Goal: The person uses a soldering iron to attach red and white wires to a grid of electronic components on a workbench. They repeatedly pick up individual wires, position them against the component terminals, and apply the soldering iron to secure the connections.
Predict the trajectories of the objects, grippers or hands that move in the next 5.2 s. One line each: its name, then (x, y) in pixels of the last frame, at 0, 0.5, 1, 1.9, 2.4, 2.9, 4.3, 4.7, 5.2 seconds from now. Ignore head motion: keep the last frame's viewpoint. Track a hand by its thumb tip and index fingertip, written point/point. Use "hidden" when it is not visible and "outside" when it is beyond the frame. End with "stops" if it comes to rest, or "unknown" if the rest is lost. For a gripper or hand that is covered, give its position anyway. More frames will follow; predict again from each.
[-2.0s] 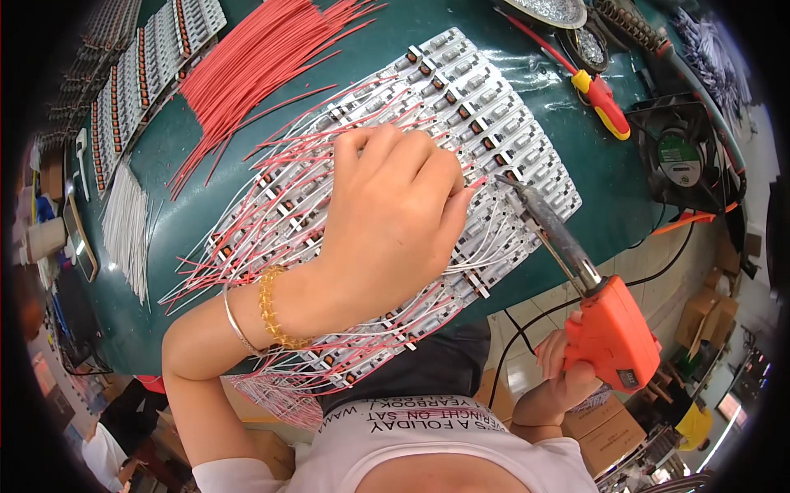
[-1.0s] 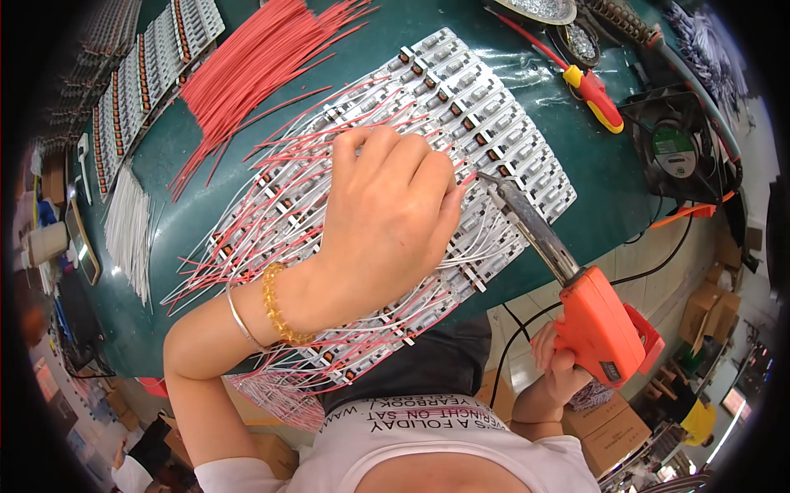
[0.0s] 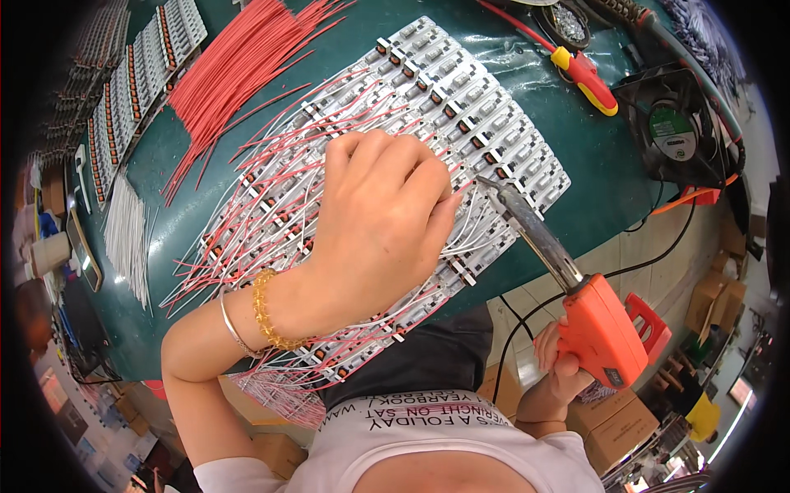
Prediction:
orange soldering gun: (592, 304) (601, 307) (606, 289) (597, 322) (596, 327) (586, 316) (591, 330) (608, 327) (594, 340)
small bunch of red wires: hidden hidden (276, 43) (467, 206) (466, 209) (466, 207) (475, 218) (488, 205) (495, 227)
left hand: (447, 200)/(442, 199) (451, 200)/(445, 198) (275, 50)/(264, 43) (450, 215)/(447, 224) (451, 218)/(445, 225) (450, 215)/(447, 222) (460, 225)/(457, 232) (476, 223)/(472, 224) (478, 234)/(471, 249)
right hand: (570, 350)/(557, 325) (576, 368)/(578, 303) (578, 350)/(578, 288) (567, 383)/(566, 319) (560, 380)/(547, 364) (548, 375)/(548, 338) (562, 387)/(548, 353) (574, 389)/(575, 317) (568, 389)/(559, 356)

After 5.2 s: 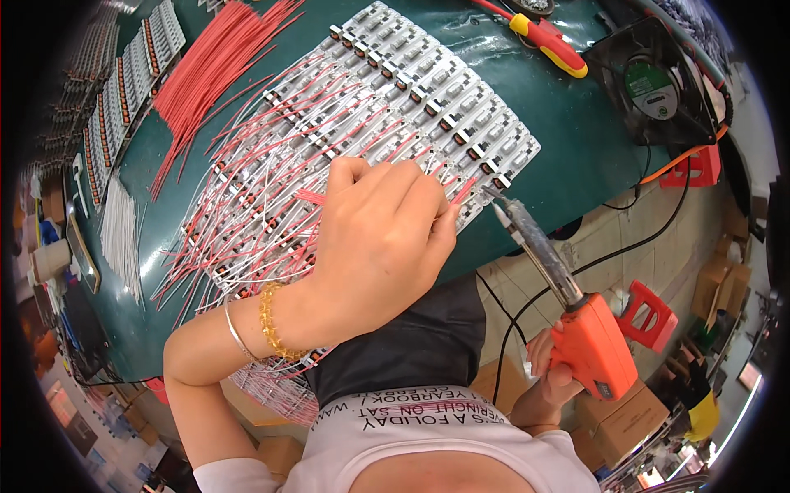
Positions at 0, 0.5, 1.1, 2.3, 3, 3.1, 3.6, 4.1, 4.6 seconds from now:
orange soldering gun: (588, 320) (587, 321) (592, 327) (617, 305) (642, 280) (641, 287) (639, 291) (628, 279) (616, 267)
circuit board panel with red and white wires: (354, 170) (354, 170) (354, 170) (354, 170) (349, 189) (350, 190) (350, 189) (343, 193) (362, 218)
small bunch of red wires: (457, 198) (464, 204) (472, 210) (471, 193) hidden hidden hidden hidden hidden
right hand: (561, 376)/(551, 340) (554, 380)/(541, 349) (565, 390)/(559, 317) (587, 368)/(579, 298) (600, 338)/(606, 273) (594, 341)/(603, 274) (593, 337)/(603, 278) (587, 328)/(593, 274) (551, 294)/(568, 260)

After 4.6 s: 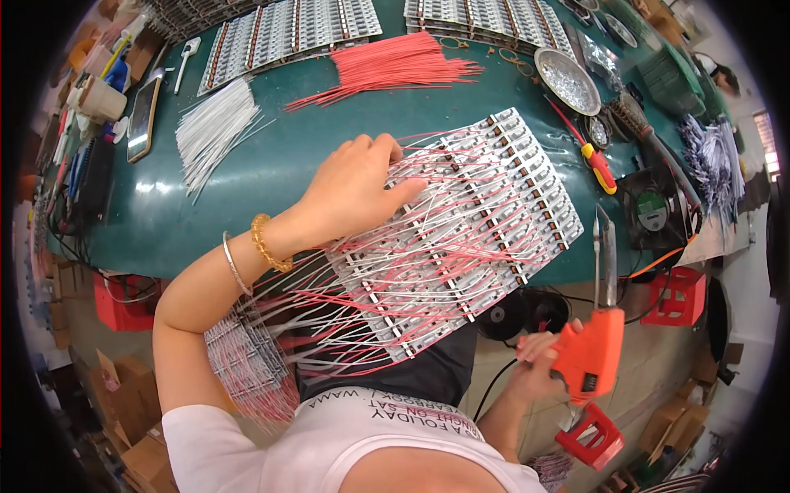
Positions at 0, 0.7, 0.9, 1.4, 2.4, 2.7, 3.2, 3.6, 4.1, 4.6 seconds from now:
orange soldering gun: (602, 329) (616, 319) (630, 322) (639, 281) (618, 294) (616, 317) (624, 328) (566, 295) (577, 299) (524, 301)
circuit board panel with red and white wires: (453, 230) (305, 205) (158, 317) (236, 339) (198, 345) stops
white circuit board panel: (288, 33) (288, 33) (288, 33) (288, 33) (292, 32) (283, 20) (386, 180) (461, 204) stops
bunch of red wires: hidden hidden hidden hidden hidden hidden hidden hidden (425, 51) (396, 29)
left hand: (415, 186)/(393, 160) (228, 207)/(230, 203) (126, 354)/(128, 341) (203, 362)/(208, 363) (236, 62)/(216, 76) (213, 35)/(213, 38) (296, 235)/(299, 200) (369, 276)/(363, 294) (422, 57)/(409, 53) (393, 38)/(390, 36)
right hand: (551, 341)/(567, 322) (568, 309)/(581, 300) (591, 310)/(593, 308) (599, 278)/(588, 294) (571, 305)/(575, 294) (572, 321)/(586, 306) (574, 327)/(594, 310) (519, 298)/(520, 294) (530, 300)/(527, 296) (493, 302)/(516, 292)

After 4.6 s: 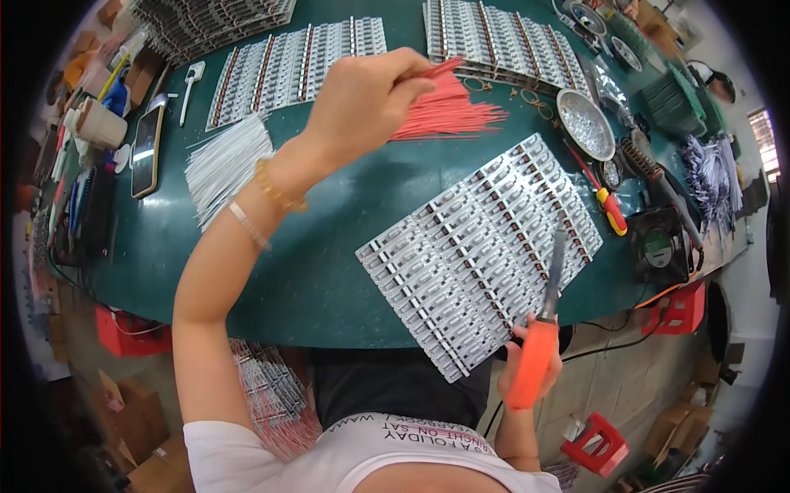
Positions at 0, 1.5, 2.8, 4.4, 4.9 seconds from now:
orange soldering gun: (539, 340) (514, 390) (524, 394) (530, 398) (531, 400)
bunch of red wires: (426, 75) hidden (356, 296) (362, 307) (365, 306)
right hand: (511, 342)/(532, 332) (465, 426)/(475, 389) (478, 434)/(487, 433) (478, 429)/(486, 427) (473, 438)/(483, 431)

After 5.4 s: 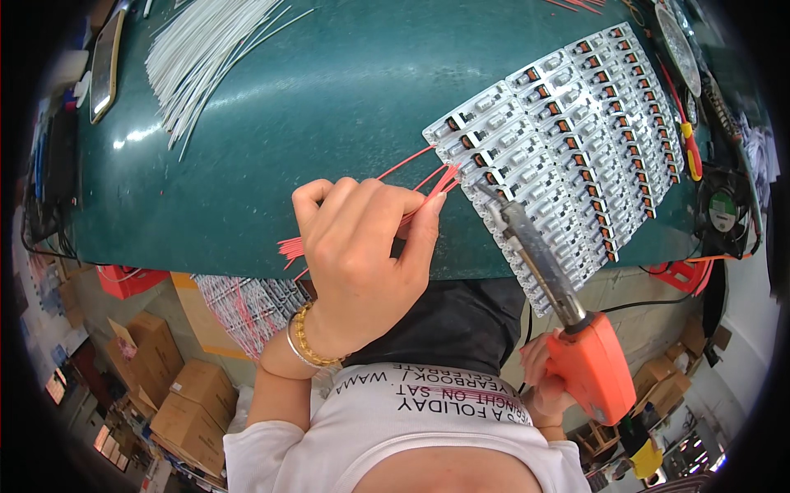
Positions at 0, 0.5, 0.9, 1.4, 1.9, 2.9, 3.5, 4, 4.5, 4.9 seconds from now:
orange soldering gun: (589, 343) (753, 296) (709, 302) (600, 335) (595, 341) (591, 353) (593, 361) (585, 363) (597, 366) (585, 362)
bunch of red wires: (411, 213) (405, 211) (414, 198) (414, 204) (412, 204) (425, 226) (431, 247) (436, 240) (441, 232) (443, 258)
left hand: (425, 199)/(413, 216) (420, 199)/(412, 214) (425, 196)/(411, 208) (424, 192)/(413, 206) (422, 193)/(411, 206) (437, 214)/(428, 225) (450, 235)/(437, 248) unknown
right hand: (533, 397)/(544, 342) (721, 272)/(712, 249) (687, 345)/(683, 267) (532, 365)/(532, 358) (523, 365)/(528, 354) (527, 391)/(540, 357) (528, 379)/(537, 366) (537, 389)/(540, 366) (540, 406)/(557, 340) (524, 379)/(528, 372)

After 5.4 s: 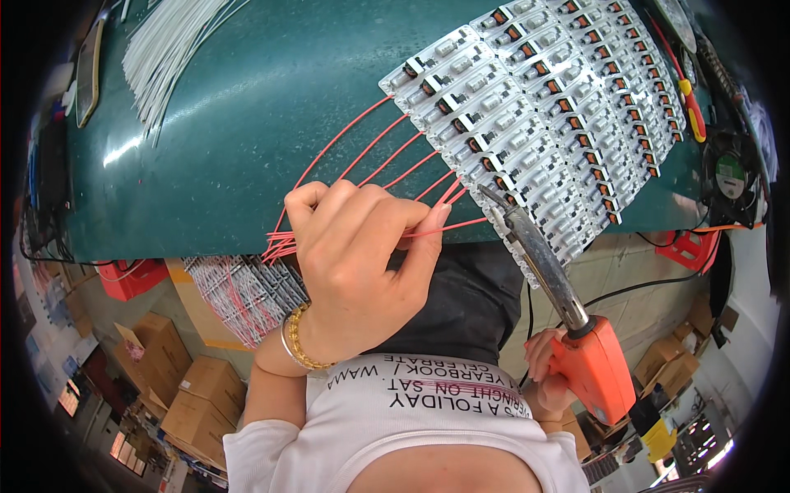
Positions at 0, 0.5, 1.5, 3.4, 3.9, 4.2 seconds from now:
orange soldering gun: (590, 345) (591, 352) (603, 360) (587, 367) stops
bunch of red wires: (416, 226) (429, 233) (438, 231) (455, 263) (479, 252) (480, 252)
left hand: (425, 210)/(418, 225) (435, 220)/(433, 230) (428, 235)/(430, 217) (466, 249)/(463, 263) (468, 260)/(462, 266) (470, 261)/(466, 266)
right hand: (526, 370)/(533, 357) (537, 394)/(538, 360) (554, 405)/(564, 335) (539, 403)/(543, 372) (541, 393)/(545, 368) (542, 407)/(544, 373)

